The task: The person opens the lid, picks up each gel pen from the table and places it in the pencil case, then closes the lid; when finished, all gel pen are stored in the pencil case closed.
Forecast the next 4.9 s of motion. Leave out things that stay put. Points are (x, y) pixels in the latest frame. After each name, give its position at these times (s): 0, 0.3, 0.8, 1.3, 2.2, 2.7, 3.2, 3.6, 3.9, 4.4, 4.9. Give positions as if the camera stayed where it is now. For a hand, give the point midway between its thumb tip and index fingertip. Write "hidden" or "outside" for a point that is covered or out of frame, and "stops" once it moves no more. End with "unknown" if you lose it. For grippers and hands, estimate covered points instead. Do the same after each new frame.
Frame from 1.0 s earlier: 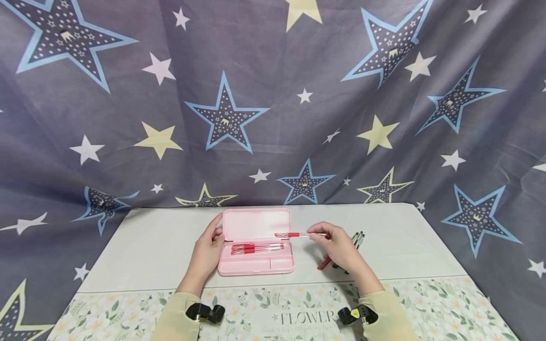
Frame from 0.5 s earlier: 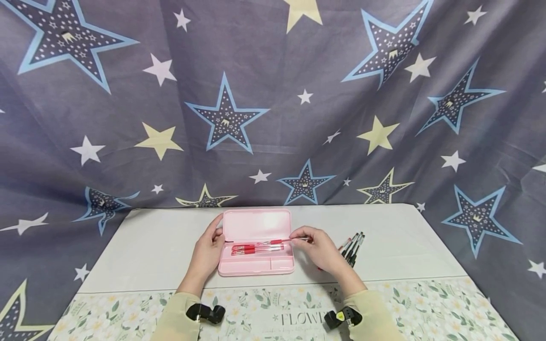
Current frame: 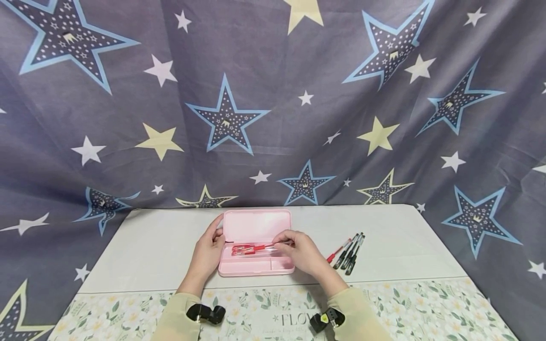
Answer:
red gel pen: (268, 246) (260, 249) (258, 252) stops
right hand: (269, 244) (263, 245) (259, 250) (259, 253) (271, 246) (287, 241) (312, 235) (326, 235) (334, 237) (337, 241) (338, 243)

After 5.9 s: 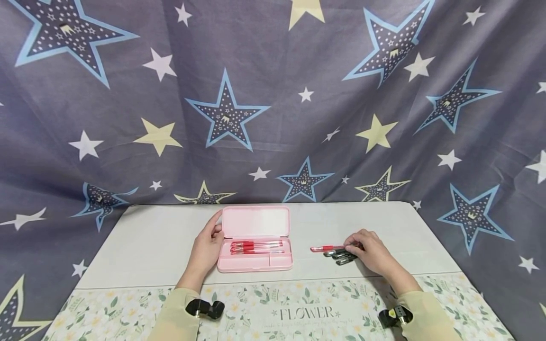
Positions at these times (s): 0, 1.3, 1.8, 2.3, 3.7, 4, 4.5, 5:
red gel pen: (336, 247) (304, 235) (282, 236) (266, 237) (256, 245) stops
right hand: (339, 247) (309, 235) (288, 236) (273, 237) (263, 247) (264, 247) (274, 241) (293, 233)

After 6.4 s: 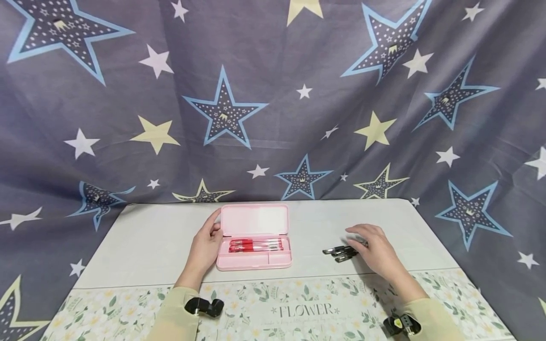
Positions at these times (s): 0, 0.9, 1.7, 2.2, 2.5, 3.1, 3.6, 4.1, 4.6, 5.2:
black gel pen: (344, 248) (344, 248) (347, 248) (347, 249) (347, 248) (347, 245) (347, 244) (339, 236) (317, 232) (287, 233)
right hand: (341, 235) (354, 240) (354, 247) (353, 249) (353, 250) (353, 252) (355, 247) (345, 238) (324, 234) (295, 234)

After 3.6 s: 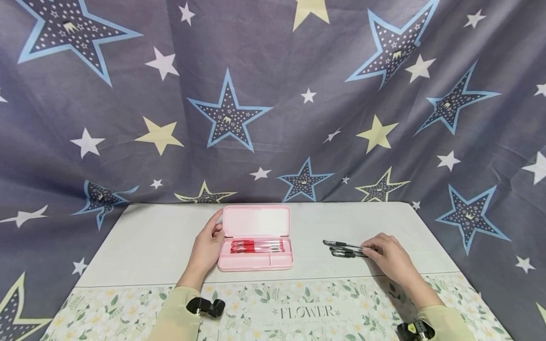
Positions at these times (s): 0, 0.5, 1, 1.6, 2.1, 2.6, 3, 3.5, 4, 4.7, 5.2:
black gel pen: (349, 246) (340, 238) (319, 234) (289, 234) (268, 237) (259, 238) stops
right hand: (356, 249) (347, 241) (326, 236) (296, 235) (277, 238) (268, 238) (265, 239) (264, 240) (267, 240) (279, 237) (295, 236)

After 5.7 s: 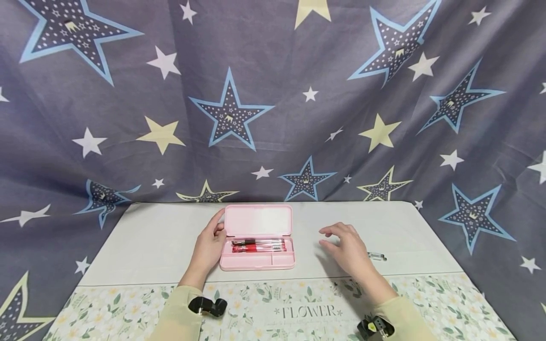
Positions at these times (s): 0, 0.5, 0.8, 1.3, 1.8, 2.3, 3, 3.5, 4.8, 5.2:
black gel pen: (373, 254) (373, 254) (373, 254) (373, 254) (356, 251) (356, 250) (357, 250) (357, 250) (305, 239) (287, 239)
right hand: (314, 235) (334, 235) (342, 238) (351, 244) (353, 251) (354, 253) (355, 255) (355, 253) (304, 241) (286, 240)

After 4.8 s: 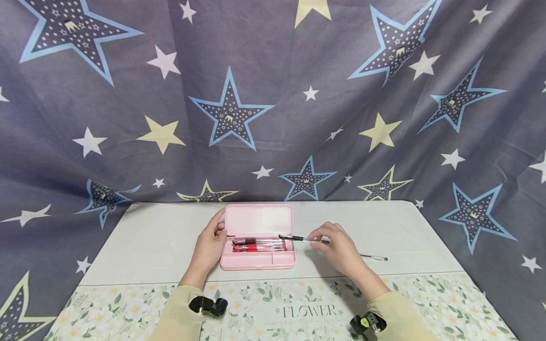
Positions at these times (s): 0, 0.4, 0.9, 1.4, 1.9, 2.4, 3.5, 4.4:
black gel pen: (305, 239) (287, 238) (270, 240) (261, 242) stops
right hand: (304, 241) (287, 240) (270, 239) (261, 240) (258, 242) (258, 241) (274, 240) (308, 243)

